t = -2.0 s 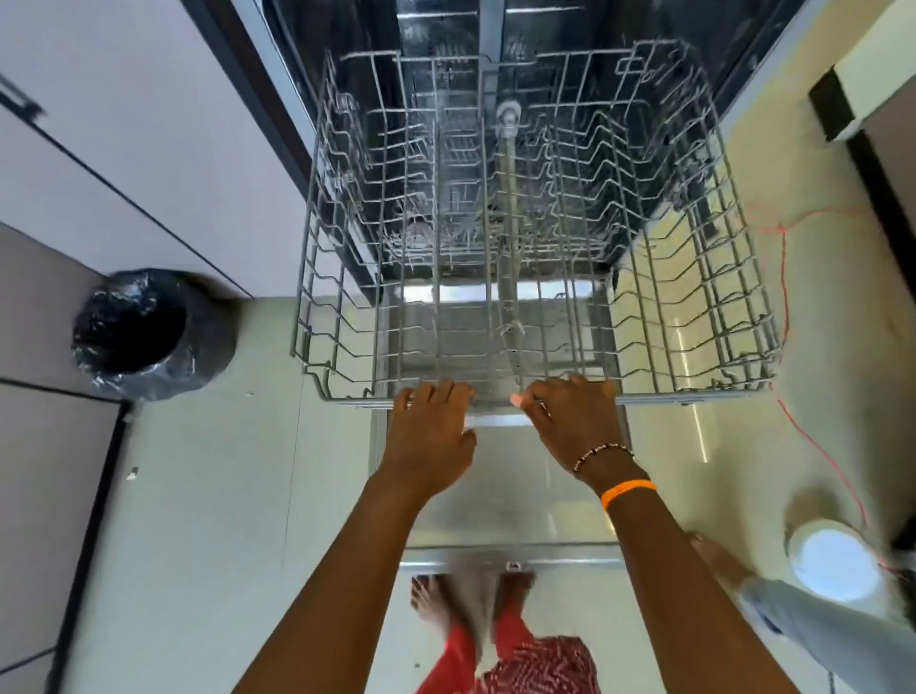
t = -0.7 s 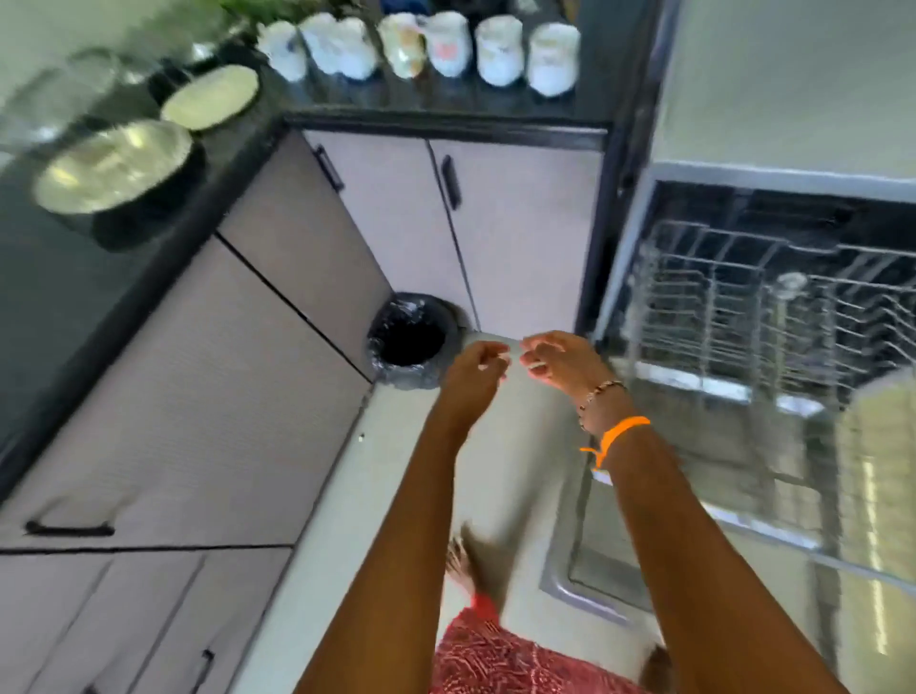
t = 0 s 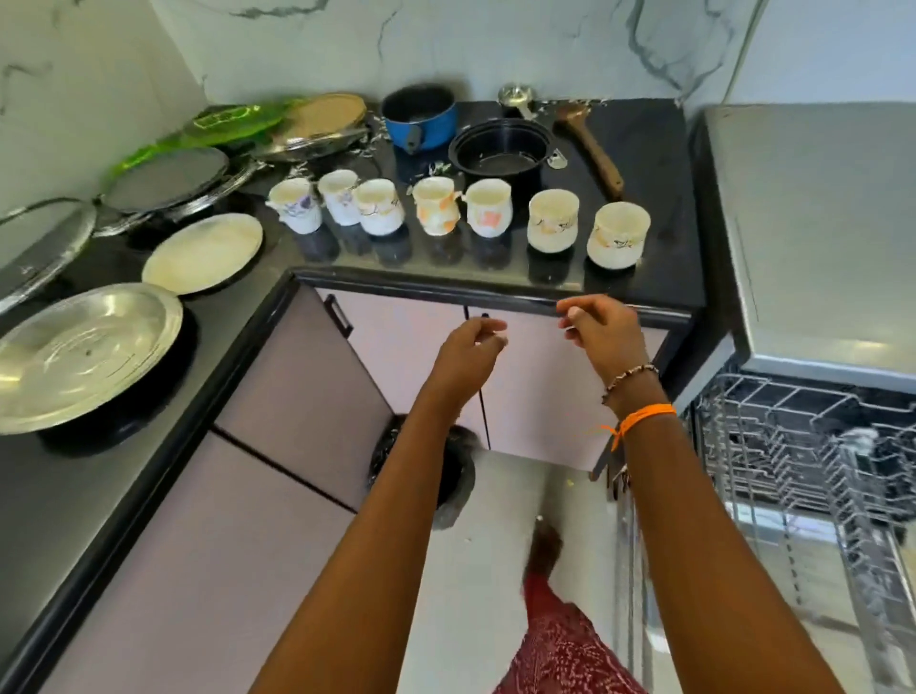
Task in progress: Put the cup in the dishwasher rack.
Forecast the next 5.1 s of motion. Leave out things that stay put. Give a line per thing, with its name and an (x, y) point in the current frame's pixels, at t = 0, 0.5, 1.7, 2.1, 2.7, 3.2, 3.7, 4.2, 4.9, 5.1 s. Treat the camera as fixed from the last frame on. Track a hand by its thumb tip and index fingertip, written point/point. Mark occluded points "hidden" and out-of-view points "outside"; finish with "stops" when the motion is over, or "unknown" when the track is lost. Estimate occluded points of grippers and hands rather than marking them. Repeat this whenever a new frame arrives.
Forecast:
white cup with branch pattern: (617, 235) (618, 225) outside outside outside (788, 623) (775, 621) stops
white cup with branch pattern: (552, 220) (554, 211) (725, 607) (838, 689) outside outside outside outside stops
left hand: (499, 337)/(507, 328) (573, 238)/(530, 204) (752, 680)/(710, 579) outside/(812, 640) outside/(786, 661) (805, 689)/(775, 638) (812, 683)/(783, 641) (682, 590)/(676, 563) (480, 377)/(485, 363) (444, 267)/(436, 246)
right hand: (578, 314)/(562, 308) (581, 242)/(633, 218) outside/(881, 693) outside outside (798, 657)/(778, 585) (817, 639)/(796, 612) (715, 575)/(692, 567) (512, 348)/(493, 341) (495, 261)/(495, 242)

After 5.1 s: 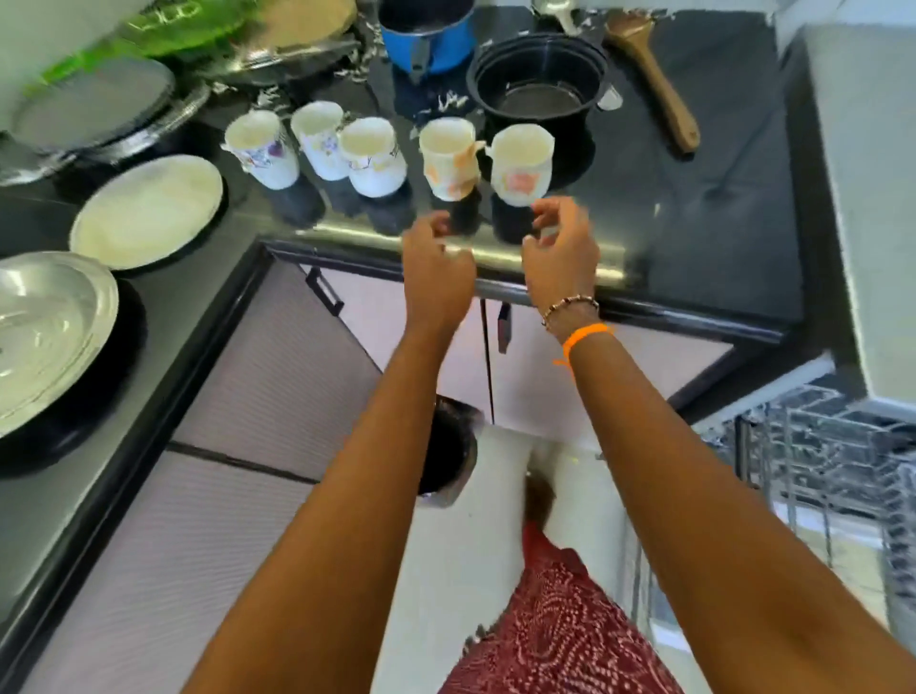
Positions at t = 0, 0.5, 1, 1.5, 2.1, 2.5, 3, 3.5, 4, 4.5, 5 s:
white cup with pink patch: (521, 163) (522, 158) (578, 242) (704, 502) outside outside outside outside outside outside outside
white cup with orange pattern: (449, 157) (453, 148) (487, 233) (595, 499) outside outside outside outside outside outside outside
left hand: (461, 255)/(450, 224) (483, 168)/(437, 151) (523, 257)/(470, 225) (621, 542)/(571, 466) outside outside outside outside outside outside outside
right hand: (529, 248)/(530, 221) (491, 188)/(541, 146) (541, 265)/(602, 230) (657, 517)/(736, 496) outside outside outside/(894, 653) outside outside outside outside/(893, 651)

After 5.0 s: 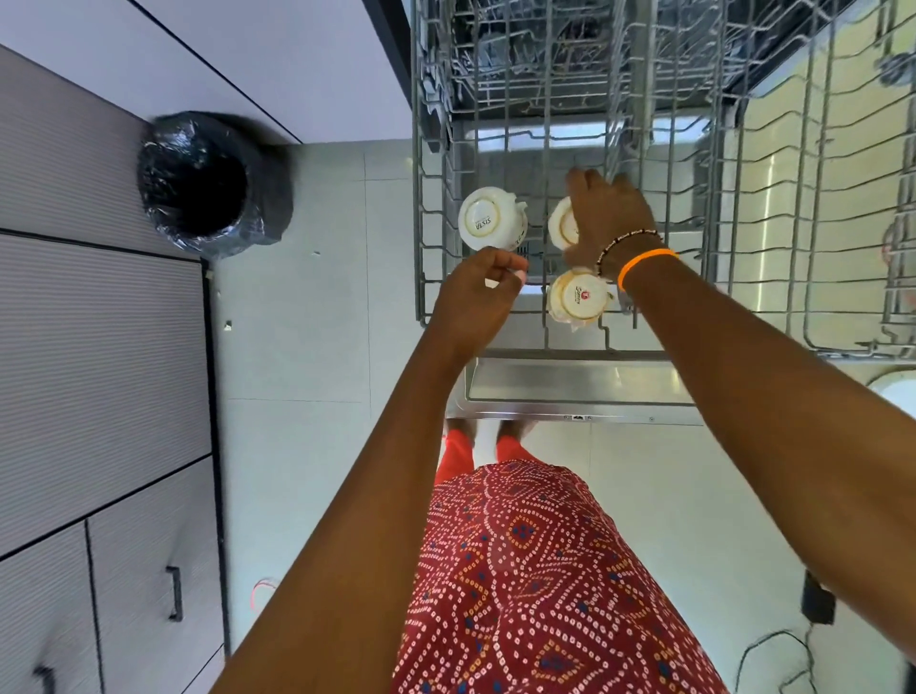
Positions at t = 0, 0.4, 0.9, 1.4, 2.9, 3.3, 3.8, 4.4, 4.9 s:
white cup with branch pattern: outside outside outside outside outside outside outside (584, 330) (660, 271)
white cup with blue floral pattern: outside outside outside outside outside outside outside (425, 251) (556, 257)
left hand: (516, 269)/(521, 259) (512, 265)/(515, 249) (380, 245)/(393, 227) outside outside outside outside (425, 298)/(416, 206) (548, 298)/(550, 219)
right hand: (576, 251)/(579, 178) (579, 249)/(577, 182) (410, 225)/(405, 198) outside outside outside outside (530, 338)/(624, 311) (641, 304)/(690, 232)

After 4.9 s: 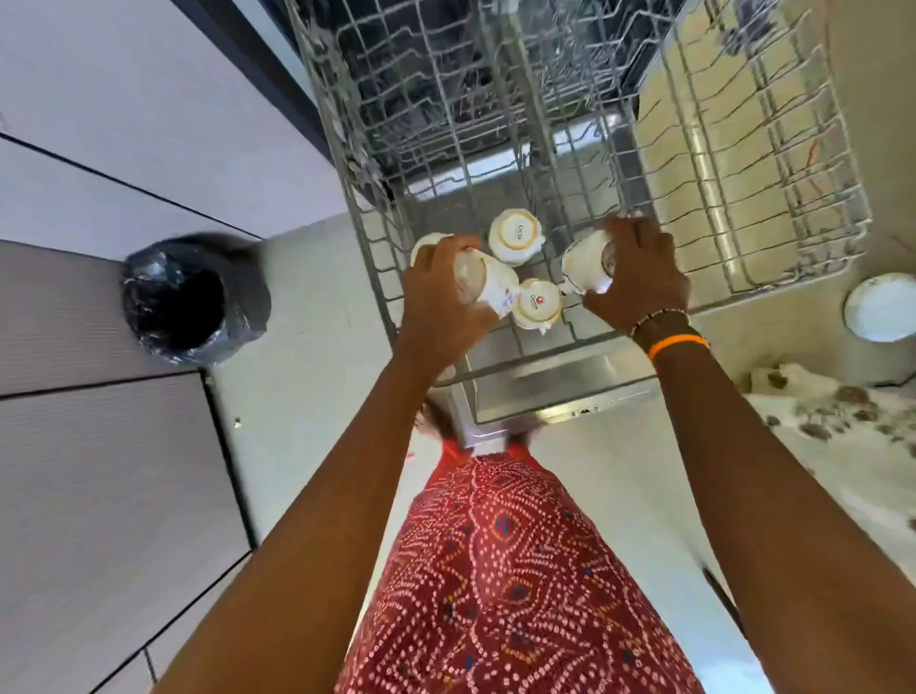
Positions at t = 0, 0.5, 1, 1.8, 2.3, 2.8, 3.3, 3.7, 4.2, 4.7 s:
white cup with branch pattern: (591, 262) (576, 274) (600, 281) stops
white cup with blue floral pattern: (487, 280) (496, 262) (524, 271) (583, 210) (576, 213) (588, 211) stops
left hand: (497, 314)/(480, 248) (514, 283)/(462, 240) (541, 268)/(495, 246) (509, 256)/(512, 247) (486, 278)/(494, 269) (248, 317)/(257, 299) outside outside outside outside
right hand: (586, 294)/(605, 222) (596, 293)/(584, 237) (560, 299)/(572, 224) (584, 235)/(597, 176) (573, 229)/(595, 176) (275, 296)/(283, 296) outside outside outside outside

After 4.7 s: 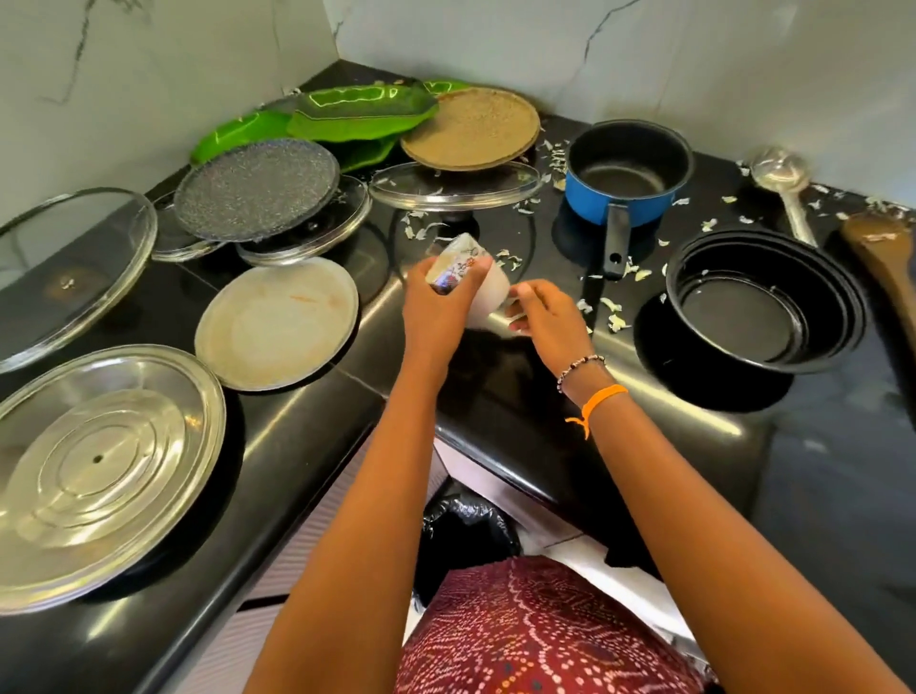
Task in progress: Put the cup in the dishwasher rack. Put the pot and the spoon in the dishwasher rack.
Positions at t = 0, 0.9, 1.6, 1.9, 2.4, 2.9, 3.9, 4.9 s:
white cup with colourful floral pattern: (468, 276) outside outside outside outside outside hidden hidden
round black pot: (763, 301) (763, 301) (763, 301) (763, 301) (763, 301) (763, 301) (763, 301) (790, 292)
wooden spoon: (890, 265) (890, 265) (890, 265) (890, 265) (890, 265) (890, 265) (890, 265) (854, 289)
left hand: (489, 262)/(445, 255) outside outside outside outside outside (607, 636)/(633, 639) (827, 381)/(824, 330)
right hand: (518, 284)/(506, 295) outside outside outside outside outside (693, 661)/(672, 630) (907, 339)/outside

